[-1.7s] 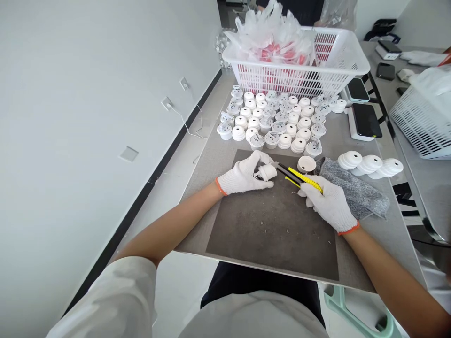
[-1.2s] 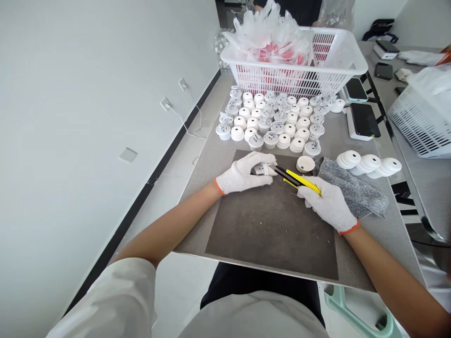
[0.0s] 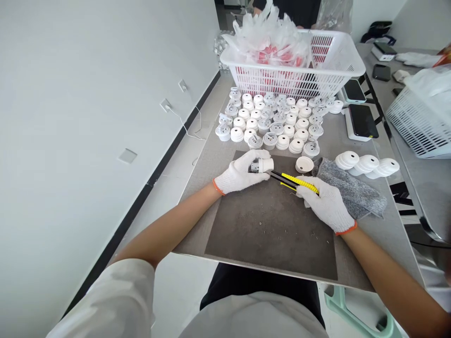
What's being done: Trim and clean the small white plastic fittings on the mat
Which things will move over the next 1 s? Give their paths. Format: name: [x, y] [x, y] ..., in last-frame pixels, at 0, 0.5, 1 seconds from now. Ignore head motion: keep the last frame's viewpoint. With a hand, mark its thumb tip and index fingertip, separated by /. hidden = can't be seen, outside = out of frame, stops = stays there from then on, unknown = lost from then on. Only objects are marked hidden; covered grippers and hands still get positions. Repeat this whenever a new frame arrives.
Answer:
white plastic socket fitting: [263, 166] [258, 156] [268, 174]
yellow and black utility knife: [295, 182] [300, 175] [282, 174]
left hand: [266, 177]/[267, 157] [264, 169]/[255, 157] [263, 156]/[268, 162]
right hand: [299, 187]/[297, 179] [301, 184]/[302, 174] [279, 180]/[275, 173]

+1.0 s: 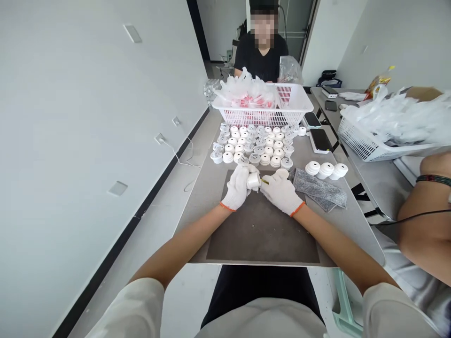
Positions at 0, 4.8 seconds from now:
yellow and black utility knife: [266, 182] [243, 176]
grey cleaning cloth: [320, 191] [253, 198]

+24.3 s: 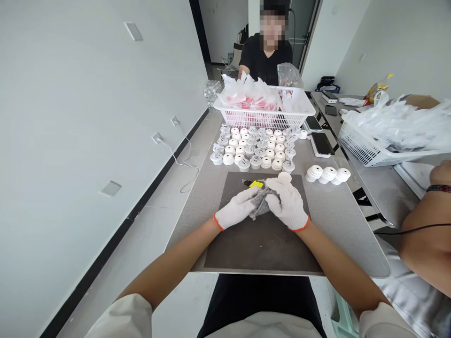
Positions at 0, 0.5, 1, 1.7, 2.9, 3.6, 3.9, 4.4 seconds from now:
grey cleaning cloth: [261, 203] [260, 204] [264, 200] [292, 179] [278, 196] [263, 208] [268, 205] [268, 207]
left hand: [262, 197]/[266, 199] [257, 192]/[262, 186] [259, 194]/[262, 194] [234, 176]/[231, 181] [282, 177]/[281, 184] [265, 198]/[268, 207] [262, 211]/[265, 209] [267, 211]/[264, 210]
right hand: [267, 194]/[264, 182] [256, 200]/[257, 183] [266, 187]/[261, 183] [311, 164]/[299, 165] [276, 189]/[278, 170] [265, 195]/[262, 181] [276, 183]/[264, 184] [273, 186]/[260, 182]

